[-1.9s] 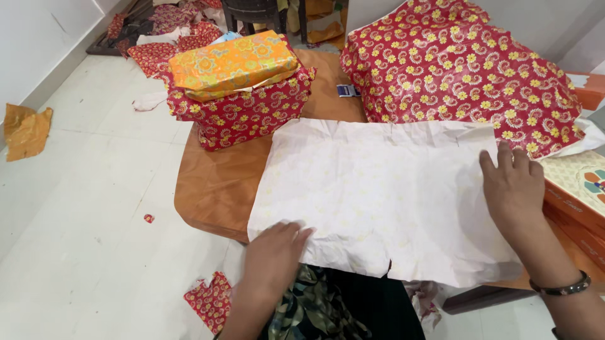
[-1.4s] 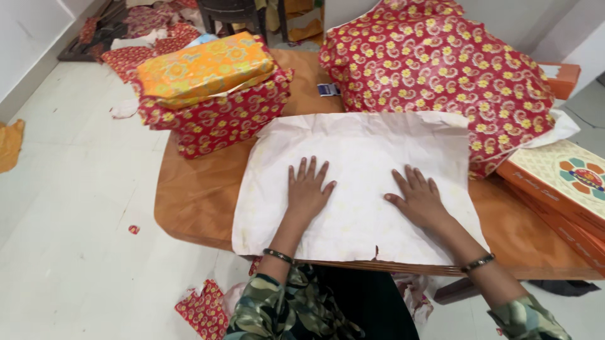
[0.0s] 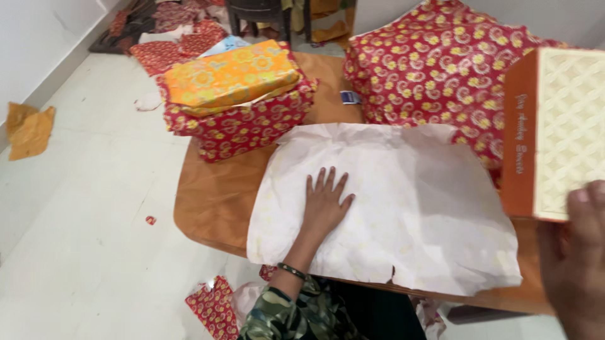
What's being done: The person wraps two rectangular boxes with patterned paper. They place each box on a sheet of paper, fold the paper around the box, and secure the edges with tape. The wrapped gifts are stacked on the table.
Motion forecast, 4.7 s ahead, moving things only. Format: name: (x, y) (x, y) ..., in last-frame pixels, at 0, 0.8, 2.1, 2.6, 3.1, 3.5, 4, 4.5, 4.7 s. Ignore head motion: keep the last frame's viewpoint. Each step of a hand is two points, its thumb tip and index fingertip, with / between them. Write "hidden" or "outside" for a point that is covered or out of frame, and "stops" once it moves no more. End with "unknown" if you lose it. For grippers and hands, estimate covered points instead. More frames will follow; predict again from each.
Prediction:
red floral wrapping sheet with white back: (386, 206) (382, 210) (382, 210) (382, 210) (384, 208) (387, 208) (366, 209) (336, 212) (340, 211)
cream and orange sweets box: (560, 134) (368, 188) (384, 194) stops
left hand: (353, 196)/(346, 173) (308, 171)/(317, 162) (354, 203)/(349, 173) stops
right hand: (545, 221)/(579, 201) (417, 232)/(399, 219) (407, 207)/(416, 186) (419, 200)/(428, 182) (501, 201)/(522, 193) (493, 204)/(499, 205) (457, 183)/(463, 170) (416, 186)/(413, 173) (445, 179)/(439, 166)

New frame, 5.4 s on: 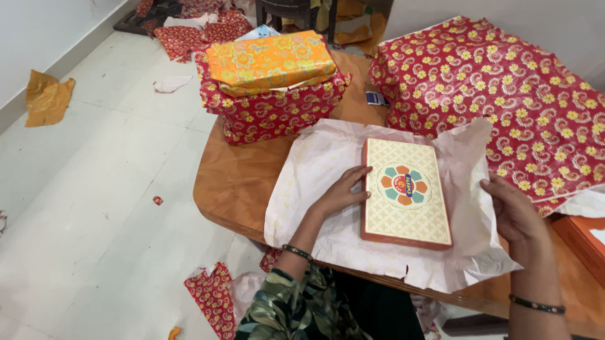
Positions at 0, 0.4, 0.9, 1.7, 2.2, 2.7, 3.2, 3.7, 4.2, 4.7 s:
red floral wrapping sheet with white back: (378, 203) (377, 200) (380, 202) (361, 202) (374, 206) (376, 207) (374, 202) stops
cream and orange sweets box: (405, 192) (402, 190) (395, 191) (400, 195) (381, 193) (387, 193) (374, 189) (374, 185) (373, 184) (377, 181)
left hand: (371, 194)/(371, 165) (401, 244)/(420, 213) (382, 235)/(396, 227) (385, 220)/(377, 195) (378, 212)/(363, 187) (391, 198)/(377, 184) (370, 190)/(360, 177) (374, 192)/(363, 178) (377, 199)/(363, 183) (378, 195)/(367, 180)
right hand: (485, 185)/(477, 176) (481, 185)/(471, 172) (481, 185)/(476, 172) (433, 190)/(429, 178) (443, 194)/(455, 178) (443, 201)/(450, 187) (432, 197)/(441, 180) (415, 204)/(434, 184) (401, 200)/(422, 182) (391, 194)/(409, 171)

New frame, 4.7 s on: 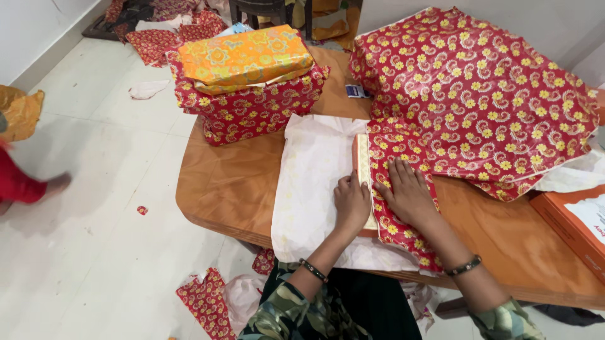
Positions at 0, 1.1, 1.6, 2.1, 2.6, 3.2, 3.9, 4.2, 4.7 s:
left hand: (365, 185)/(354, 171) (376, 189)/(348, 165) (377, 188)/(351, 166) (375, 190)/(349, 166) (375, 187)/(348, 165) (375, 187)/(348, 166) (374, 178)/(340, 155) (344, 124)/(325, 103) (287, 176)/(274, 160)
right hand: (377, 184)/(394, 160) (391, 259)/(382, 239) (393, 193)/(397, 170) (379, 156)/(386, 134) stops

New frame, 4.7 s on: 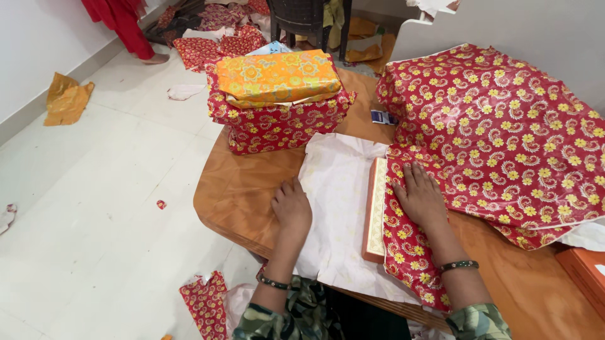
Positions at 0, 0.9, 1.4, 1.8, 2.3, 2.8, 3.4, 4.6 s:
red floral wrapping sheet with white back: (364, 219) (364, 216) (398, 223) (400, 223) (397, 219) (389, 223) (400, 225) (407, 226)
left hand: (303, 195)/(293, 177) (319, 182)/(311, 176) (384, 169)/(382, 165) (430, 188)/(421, 186) (337, 155)/(355, 149) (366, 148)/(379, 143) (406, 159)/(392, 146) (405, 196)/(393, 175)
right hand: (395, 184)/(408, 164) (395, 184)/(407, 164) (397, 184)/(408, 164) (414, 182)/(420, 163) (396, 182)/(409, 164) (397, 183)/(410, 163) (428, 182)/(415, 177) (448, 164)/(442, 154)

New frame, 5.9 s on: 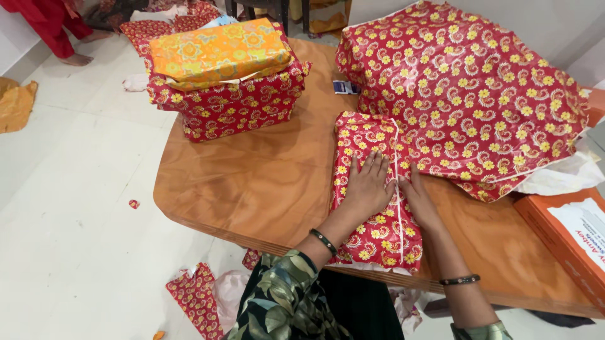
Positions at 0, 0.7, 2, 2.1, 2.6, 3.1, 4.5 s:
red floral wrapping sheet with white back: (373, 192) (354, 174) stops
left hand: (393, 181)/(384, 157) (368, 161)/(361, 138) (367, 181)/(365, 159) stops
right hand: (401, 178)/(413, 163) (375, 158)/(391, 145) (374, 164)/(383, 150) (375, 165)/(383, 150) (380, 175)/(379, 161) (357, 249)/(370, 221) (373, 238)/(368, 218)

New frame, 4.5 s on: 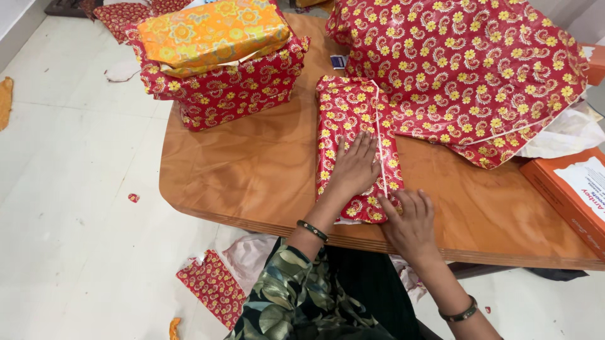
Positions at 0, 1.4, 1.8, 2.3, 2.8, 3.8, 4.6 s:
left hand: (377, 160)/(373, 137) (377, 156)/(372, 152) (385, 177)/(365, 171) (368, 195)/(374, 184) (371, 206)/(376, 184) (373, 201)/(381, 190) (383, 218)/(382, 201)
right hand: (387, 214)/(381, 194) (380, 219)/(372, 200) (386, 202)/(385, 189) (417, 191)/(412, 178) (387, 193)/(388, 174) (375, 196)/(381, 182) (377, 194)/(383, 182)

